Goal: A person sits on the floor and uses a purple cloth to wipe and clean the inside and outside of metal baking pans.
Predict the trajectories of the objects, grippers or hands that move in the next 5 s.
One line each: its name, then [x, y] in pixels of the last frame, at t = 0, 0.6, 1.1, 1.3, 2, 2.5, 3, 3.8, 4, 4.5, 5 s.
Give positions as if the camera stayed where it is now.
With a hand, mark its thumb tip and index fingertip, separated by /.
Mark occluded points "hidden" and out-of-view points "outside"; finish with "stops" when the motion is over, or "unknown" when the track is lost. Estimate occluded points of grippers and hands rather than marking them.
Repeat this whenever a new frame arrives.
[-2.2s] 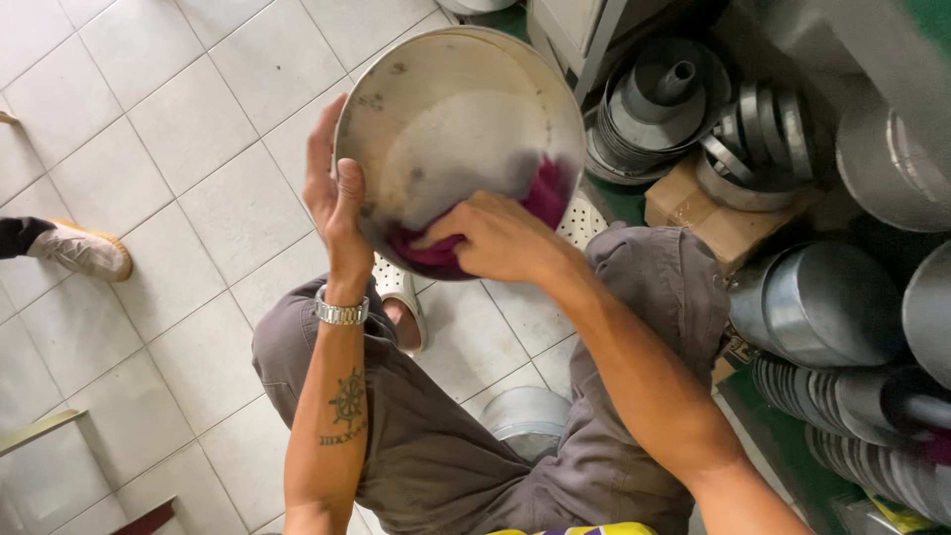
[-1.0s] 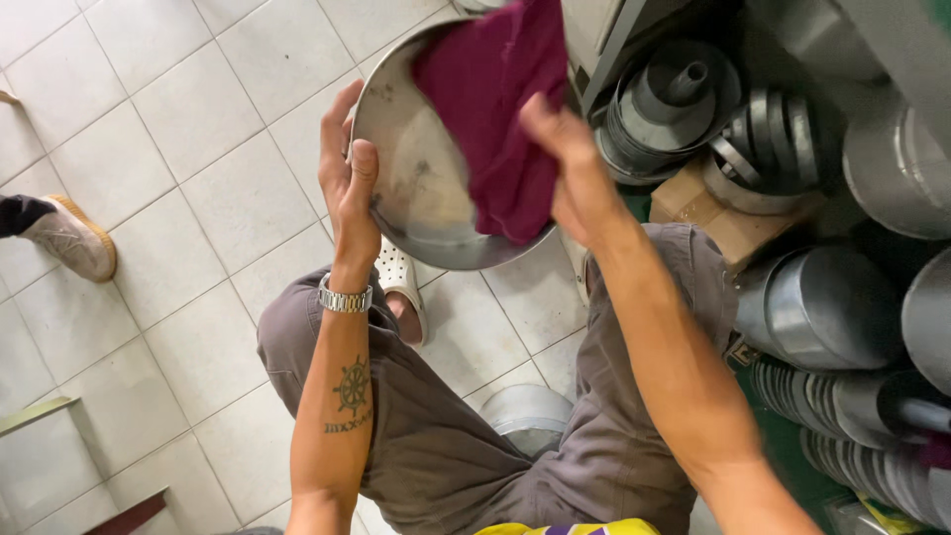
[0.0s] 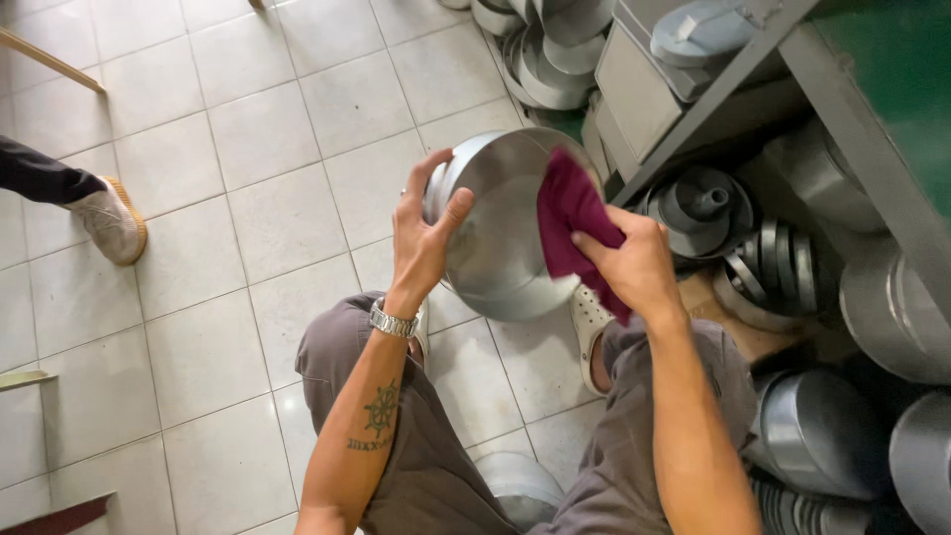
round metal baking pan: [513, 223] [513, 223] [521, 220] [519, 206] [543, 204] [570, 196] [562, 204] [569, 199] [564, 193] [572, 192] [581, 191]
purple cloth: [576, 226] [564, 248] [556, 253] [513, 275] [507, 308] [595, 244] [577, 254] [564, 262] [573, 258] [589, 252] [550, 273]
left hand: [477, 193]/[450, 148] [484, 194]/[458, 150] [481, 197]/[456, 150] [482, 203]/[450, 145] [528, 217]/[487, 165] [519, 265]/[518, 169] [497, 255]/[517, 163] [498, 253]/[523, 165] [481, 250]/[508, 160] [484, 251]/[514, 168] [508, 260]/[529, 175]
right hand: [574, 239]/[579, 219] [573, 255]/[577, 241] [586, 267]/[548, 231] [541, 312]/[495, 287] [509, 294]/[490, 254] [615, 235]/[631, 199] [587, 233]/[600, 200] [568, 241]/[585, 204] [599, 231]/[609, 204] [608, 232]/[619, 206] [535, 254]/[543, 211]

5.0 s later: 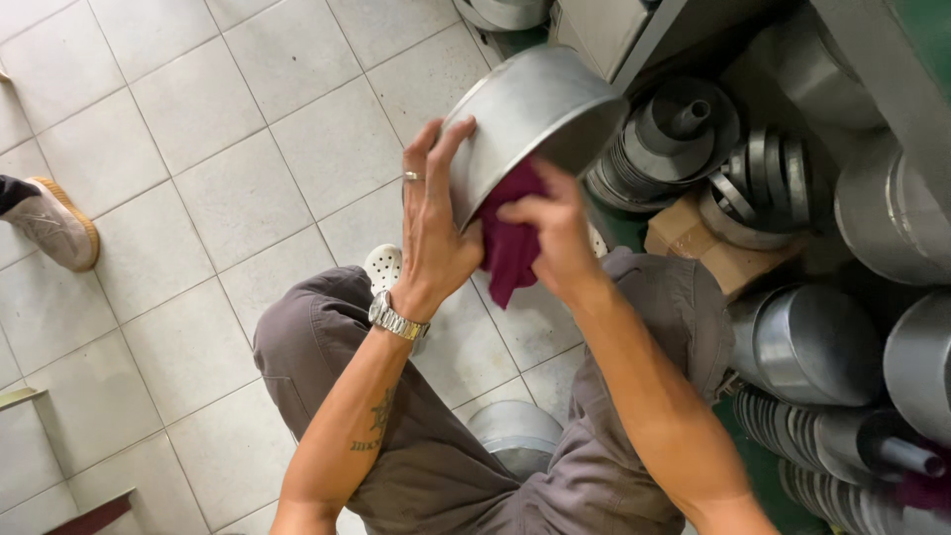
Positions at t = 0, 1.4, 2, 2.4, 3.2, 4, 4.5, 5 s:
round metal baking pan: [532, 131] [529, 163] [453, 161] [476, 169] [475, 179] [455, 162] [445, 157] [438, 168]
purple cloth: [511, 230] [557, 240] [503, 233] [544, 174] [562, 157] [481, 244] [478, 222] [562, 140]
left hand: [463, 222]/[466, 121] [425, 168]/[373, 82] [400, 186]/[333, 87] [422, 186]/[372, 97] [412, 172]/[376, 107] [382, 157]/[326, 95] [363, 152]/[317, 100] [363, 152]/[318, 100]
right hand: [491, 211]/[495, 160] [522, 184]/[541, 195] [529, 258]/[483, 236] [567, 177]/[535, 158] [624, 128]/[607, 99] [475, 269]/[421, 236] [484, 216]/[473, 182] [590, 152]/[587, 91]

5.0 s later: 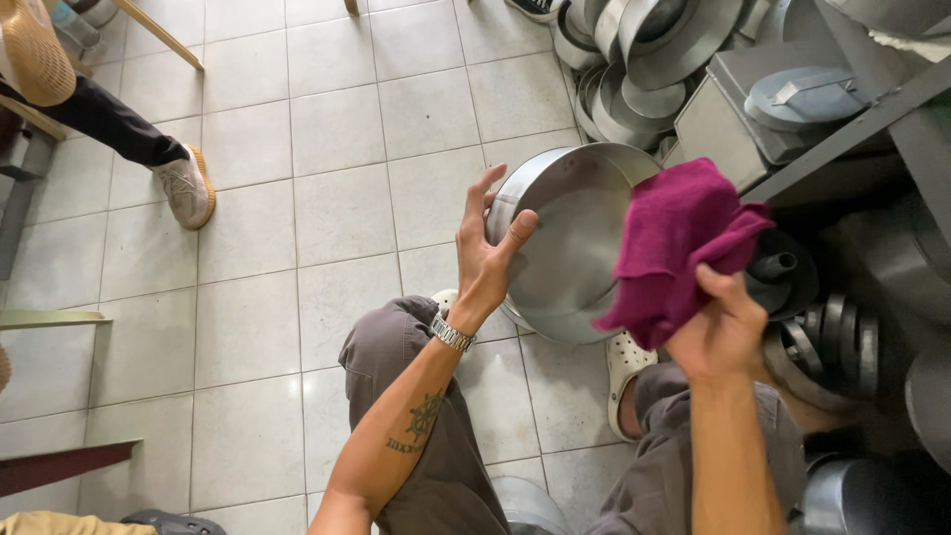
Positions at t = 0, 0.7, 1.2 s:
purple cloth: [679, 250] [631, 303] [648, 272]
right hand: [703, 266]/[711, 218] [617, 323]/[623, 263] [628, 271]/[666, 268]

